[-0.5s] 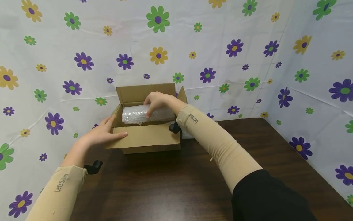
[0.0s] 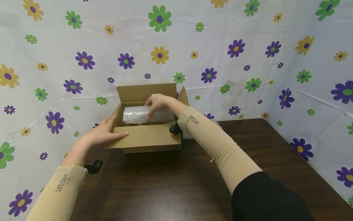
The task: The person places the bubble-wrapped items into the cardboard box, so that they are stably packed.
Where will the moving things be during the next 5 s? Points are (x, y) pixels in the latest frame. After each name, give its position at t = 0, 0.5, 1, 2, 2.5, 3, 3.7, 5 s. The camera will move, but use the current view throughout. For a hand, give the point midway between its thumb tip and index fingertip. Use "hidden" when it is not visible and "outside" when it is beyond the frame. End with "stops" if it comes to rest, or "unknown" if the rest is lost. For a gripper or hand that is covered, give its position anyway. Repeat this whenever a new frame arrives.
thick white bubble-wrapped roll: (149, 114) (150, 117) (154, 123) stops
right hand: (144, 111) (146, 114) (147, 114) (167, 87) (193, 97) (198, 120) (199, 132) (200, 131)

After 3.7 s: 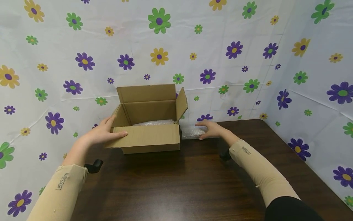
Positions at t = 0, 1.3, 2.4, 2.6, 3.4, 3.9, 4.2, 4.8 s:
bubble-wrapped item with brown markings: (201, 131) (202, 129) (209, 109) (211, 105) (209, 90) (204, 81) (198, 79) (168, 82)
right hand: (198, 132) (199, 131) (205, 107) (206, 104) (206, 87) (203, 80) (194, 76) (166, 79)

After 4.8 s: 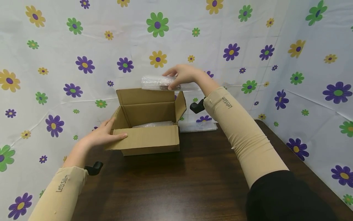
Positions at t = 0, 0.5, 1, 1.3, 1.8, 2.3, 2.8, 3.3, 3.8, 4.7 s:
bubble-wrapped item with brown markings: (167, 83) (151, 87) (142, 95) (142, 100) (145, 107) (148, 110) (149, 110) (153, 118) stops
right hand: (164, 81) (149, 86) (138, 94) (137, 99) (140, 106) (144, 108) (146, 109) (147, 110) (148, 109) (185, 97)

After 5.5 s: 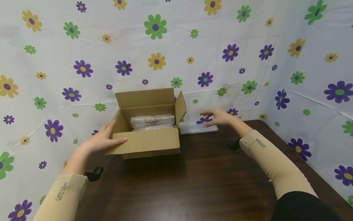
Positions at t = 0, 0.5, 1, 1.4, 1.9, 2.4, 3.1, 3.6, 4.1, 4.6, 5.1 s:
slim bluish-white bubble-wrapped item: (198, 130) (198, 130) (198, 128) (198, 128) (197, 128) (198, 128) (198, 128) (199, 128) (202, 126) (209, 123) (212, 122)
right hand: (202, 120) (200, 125) (197, 127) (197, 128) (196, 127) (196, 129) (195, 130) (195, 130) (200, 127) (207, 124) (210, 123)

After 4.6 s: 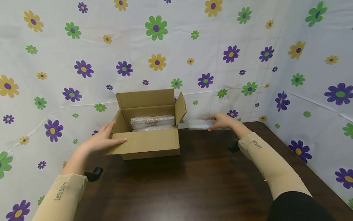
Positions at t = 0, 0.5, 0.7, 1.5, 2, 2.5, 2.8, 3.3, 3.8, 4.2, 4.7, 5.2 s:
slim bluish-white bubble-wrapped item: (209, 125) (212, 124) (213, 123) (217, 108) (218, 98) (208, 91) (196, 89) (176, 90) (157, 96) (147, 102) (143, 110) (145, 114)
right hand: (207, 125) (210, 124) (211, 124) (215, 108) (215, 97) (205, 91) (191, 88) (172, 89) (154, 96) (144, 102) (140, 111) (142, 115)

